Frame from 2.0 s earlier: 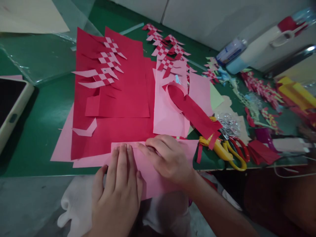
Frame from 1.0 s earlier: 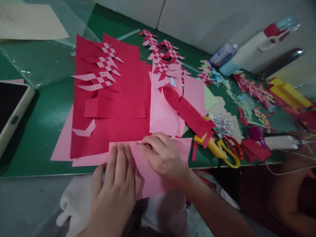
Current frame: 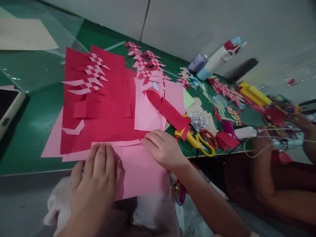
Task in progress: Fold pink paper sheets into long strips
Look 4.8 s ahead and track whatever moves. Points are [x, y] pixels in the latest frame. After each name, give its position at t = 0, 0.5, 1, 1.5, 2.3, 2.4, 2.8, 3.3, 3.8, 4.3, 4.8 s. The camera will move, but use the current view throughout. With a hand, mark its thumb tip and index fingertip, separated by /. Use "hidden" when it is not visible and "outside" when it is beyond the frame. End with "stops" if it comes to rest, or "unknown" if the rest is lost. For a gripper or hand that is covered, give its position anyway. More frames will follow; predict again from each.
left hand: [117, 164]/[110, 140] [116, 165]/[113, 142] [119, 167]/[118, 143] [128, 168]/[132, 144] [126, 160]/[109, 140] [125, 160]/[109, 139] [122, 157]/[104, 138] [134, 160]/[127, 140] [137, 161]/[137, 141] [139, 167]/[136, 144] [142, 167]/[140, 144]
right hand: [145, 141]/[145, 143] [152, 145]/[145, 143] [153, 146]/[147, 146] [154, 149]/[146, 147] [150, 148]/[148, 147] [151, 148]/[148, 148] [151, 147]/[149, 148] [148, 147]/[148, 148] [162, 146]/[159, 145] [164, 150]/[163, 150] [164, 150]/[161, 150]

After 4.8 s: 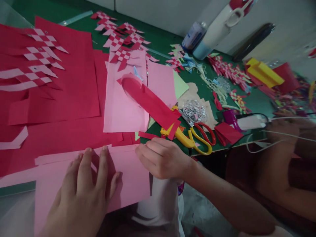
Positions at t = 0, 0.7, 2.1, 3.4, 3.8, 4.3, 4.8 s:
left hand: [117, 178]/[111, 151] [116, 178]/[113, 150] [120, 169]/[132, 146] [119, 170]/[130, 145] [117, 167]/[130, 145] [119, 167]/[133, 147] [118, 167]/[132, 147]
right hand: [142, 156]/[141, 155] [138, 152]/[138, 153] [147, 155]/[146, 152] [155, 162]/[147, 146] [151, 163]/[143, 146] [149, 163]/[141, 146] [149, 163]/[137, 144]

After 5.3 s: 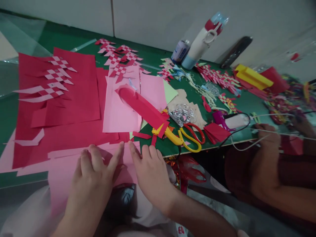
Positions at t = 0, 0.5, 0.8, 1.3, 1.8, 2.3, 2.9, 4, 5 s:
pink paper sheet with a narrow folded edge: [98, 174] [97, 175] [100, 176] [95, 179] [86, 183] [88, 179] [88, 181] [92, 179] hidden
left hand: [116, 163]/[123, 144] [114, 164]/[114, 143] [105, 166]/[105, 145] [63, 176]/[62, 152] [56, 176]/[57, 155] [62, 178]/[68, 158] [65, 175]/[65, 153] [62, 167]/[67, 153] unknown
right hand: [140, 159]/[130, 142] [147, 158]/[138, 141] [148, 158]/[139, 141] [149, 157]/[140, 141] [139, 158]/[134, 140] [80, 167]/[73, 149] [115, 163]/[105, 144] [147, 156]/[140, 140] outside

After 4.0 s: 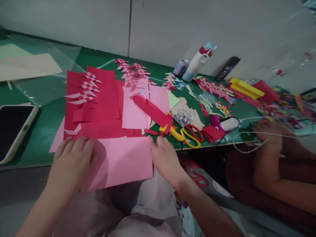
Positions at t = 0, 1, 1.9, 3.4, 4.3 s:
pink paper sheet with a narrow folded edge: [115, 163] [92, 226] hidden hidden hidden
left hand: [95, 151]/[96, 143] [79, 212]/[81, 177] unknown
right hand: [156, 148]/[150, 136] [105, 209]/[109, 185] unknown

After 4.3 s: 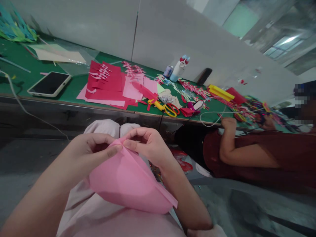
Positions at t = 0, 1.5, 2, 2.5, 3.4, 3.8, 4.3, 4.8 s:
pink paper sheet with a narrow folded edge: [126, 179] [125, 175] [121, 177] [123, 176] [121, 177] stops
left hand: [121, 145]/[114, 154] [120, 146]/[115, 155] [121, 150]/[112, 161] [121, 151]/[115, 159] [120, 152]/[108, 162] [120, 153]/[109, 163] [119, 152]/[110, 161] [118, 151]/[109, 160]
right hand: [120, 146]/[123, 142] [122, 150]/[125, 144] [121, 150]/[125, 146] [121, 151]/[124, 148] [122, 152]/[126, 150] [122, 154]/[125, 150] [123, 156]/[128, 152] [125, 158]/[128, 154]

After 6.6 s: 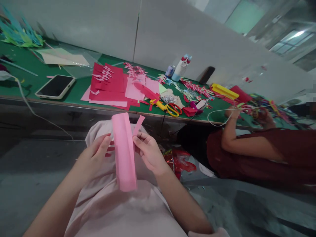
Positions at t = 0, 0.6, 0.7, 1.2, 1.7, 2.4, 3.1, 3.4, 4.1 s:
pink paper sheet with a narrow folded edge: [124, 153] [120, 157] [119, 157] [118, 158] [118, 159] [118, 159] [119, 155] [123, 152] [127, 159]
left hand: [110, 136]/[113, 136] [121, 147]/[118, 146] [121, 147]/[116, 147] [123, 146]/[117, 145] [122, 146]/[117, 144] [123, 146]/[117, 144] [124, 142]/[119, 141] unknown
right hand: [132, 138]/[133, 138] [121, 147]/[125, 146] [121, 148]/[124, 146] [121, 148]/[125, 147] [122, 153]/[127, 150] [123, 152]/[128, 151] [126, 149]/[128, 149] [127, 146]/[130, 146] [133, 149]/[136, 148]

